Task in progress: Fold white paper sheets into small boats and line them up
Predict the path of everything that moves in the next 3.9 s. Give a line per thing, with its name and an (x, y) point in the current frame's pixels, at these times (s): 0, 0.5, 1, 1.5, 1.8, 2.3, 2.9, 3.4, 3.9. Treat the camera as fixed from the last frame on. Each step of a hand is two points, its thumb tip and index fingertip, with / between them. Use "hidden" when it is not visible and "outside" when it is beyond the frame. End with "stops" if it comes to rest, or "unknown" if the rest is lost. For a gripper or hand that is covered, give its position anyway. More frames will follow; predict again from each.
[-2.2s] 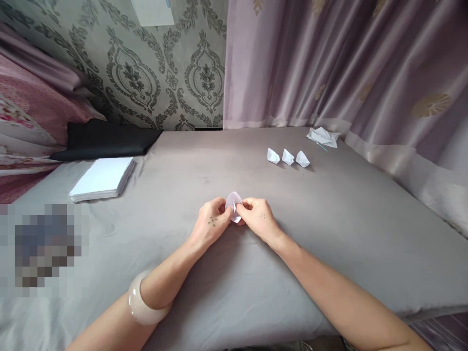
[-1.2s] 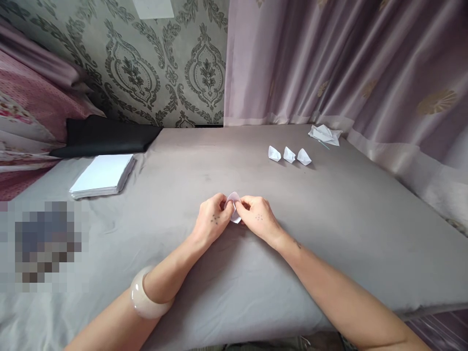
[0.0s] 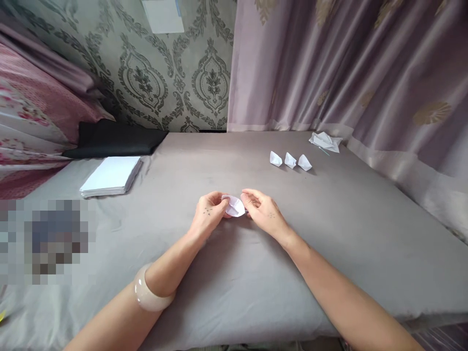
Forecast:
left hand: (231, 199)/(233, 200) (228, 202)/(229, 194) (237, 208)/(239, 210) (244, 205)/(242, 208) (237, 205)/(236, 209) (235, 206)/(234, 209) (237, 206)/(237, 204) (239, 208)/(238, 206) (229, 189)/(233, 190)
right hand: (241, 200)/(239, 196) (239, 212)/(237, 212) (245, 211)/(240, 212) (245, 210)/(244, 212) (246, 211)/(244, 214) (245, 211)/(244, 215) (245, 208)/(244, 209) (243, 208)/(245, 209) (242, 207)/(236, 204)

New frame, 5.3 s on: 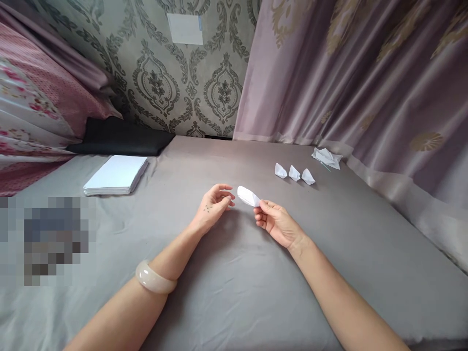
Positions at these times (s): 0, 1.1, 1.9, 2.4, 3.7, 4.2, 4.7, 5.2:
white paper boat: (248, 197) (248, 208) (249, 212) (252, 208) (267, 168) stops
left hand: (232, 198)/(232, 189) (246, 203)/(245, 214) (246, 205)/(249, 218) (248, 209)/(249, 213) (231, 207)/(236, 204) (231, 208)/(234, 205) (184, 185)/(188, 184) (126, 171)/(119, 168)
right hand: (259, 201)/(257, 205) (252, 209)/(250, 211) (253, 211)/(249, 211) (259, 204)/(254, 204) (270, 176)/(268, 176) (271, 194)/(270, 187) (269, 205)/(266, 199) (268, 205)/(266, 198)

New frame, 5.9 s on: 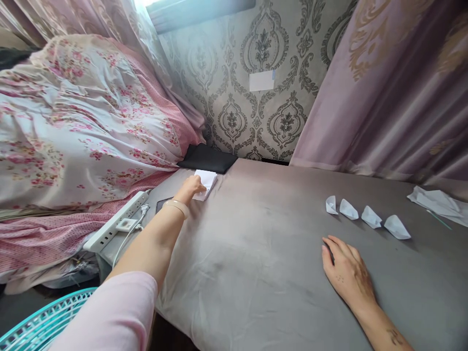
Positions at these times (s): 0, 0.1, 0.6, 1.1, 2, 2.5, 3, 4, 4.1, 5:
white paper sheet: (205, 181) (205, 182) (205, 182) (206, 181) (265, 224) (300, 247) (295, 248) (289, 241) stops
left hand: (203, 191)/(200, 187) (202, 191)/(200, 186) (204, 192)/(200, 188) (205, 188)/(201, 184) (256, 229)/(254, 233) (268, 258)/(290, 245) (277, 263)/(288, 260) (273, 239)/(269, 233) stops
right hand: (325, 248)/(323, 239) (325, 248)/(323, 239) (326, 248)/(323, 240) (326, 249)/(323, 240) (311, 254)/(299, 235) (314, 262)/(292, 249) (306, 274)/(288, 257) (299, 244)/(303, 253) stops

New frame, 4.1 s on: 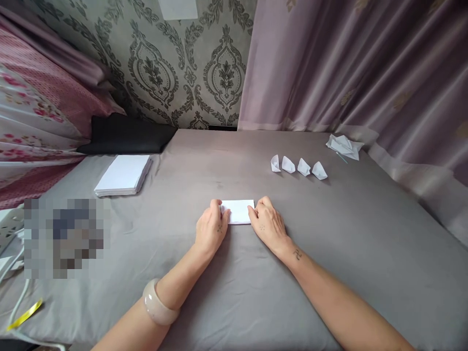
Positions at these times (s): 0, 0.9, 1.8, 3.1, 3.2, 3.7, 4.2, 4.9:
white paper sheet: (238, 212) (237, 211) (237, 213) (230, 207) (230, 206) stops
left hand: (226, 211)/(223, 206) (225, 210)/(221, 205) (234, 243)/(236, 221) (223, 219)/(227, 218) (222, 218)/(225, 218) (221, 209)/(221, 214) (222, 207)/(220, 217) (220, 205)/(219, 217)
right hand: (251, 208)/(255, 214) (251, 206)/(255, 213) (238, 239)/(235, 218) (244, 220)/(235, 216) (243, 217)/(236, 214) (237, 201)/(243, 210) stops

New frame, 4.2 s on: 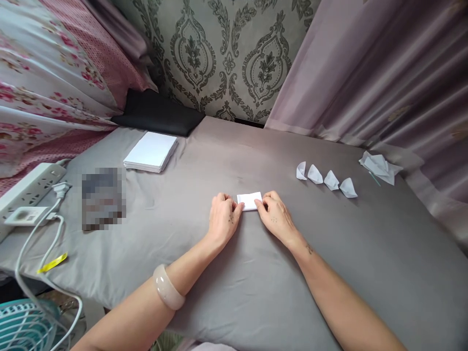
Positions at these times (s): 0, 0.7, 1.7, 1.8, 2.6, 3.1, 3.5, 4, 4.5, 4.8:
left hand: (241, 204)/(237, 213) (240, 202)/(237, 213) (240, 203)/(241, 204) (241, 205)/(247, 206) (238, 225)/(245, 210) (229, 209)/(236, 209) (239, 206)/(240, 202) (237, 213)/(251, 211) (237, 201)/(240, 197) (233, 200)/(235, 199)
right hand: (257, 201)/(261, 211) (256, 201)/(261, 210) (258, 200)/(262, 203) (259, 199)/(261, 201) (242, 227)/(244, 204) (260, 210)/(264, 198) (255, 211)/(266, 190) (263, 208)/(254, 207) (259, 211)/(248, 214) (262, 210)/(251, 210)

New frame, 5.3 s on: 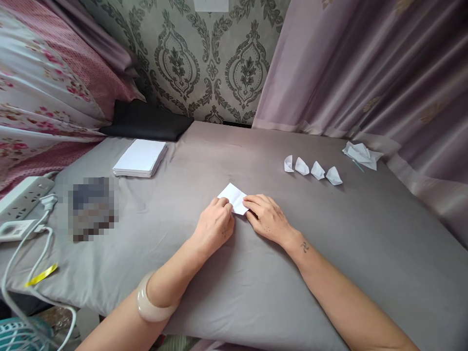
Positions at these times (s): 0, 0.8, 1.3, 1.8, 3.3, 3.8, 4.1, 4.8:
left hand: (227, 212)/(233, 215) (231, 205)/(230, 209) (232, 205)/(229, 211) (232, 205)/(228, 211) (218, 194)/(218, 187) (227, 208)/(229, 198) (227, 206)/(229, 195) (231, 201)/(229, 206)
right hand: (249, 211)/(240, 206) (246, 201)/(246, 206) (246, 202)/(247, 206) (245, 202)/(246, 205) (233, 219)/(234, 204) (233, 214)/(235, 200) (239, 206)/(235, 202) (240, 205)/(239, 209)

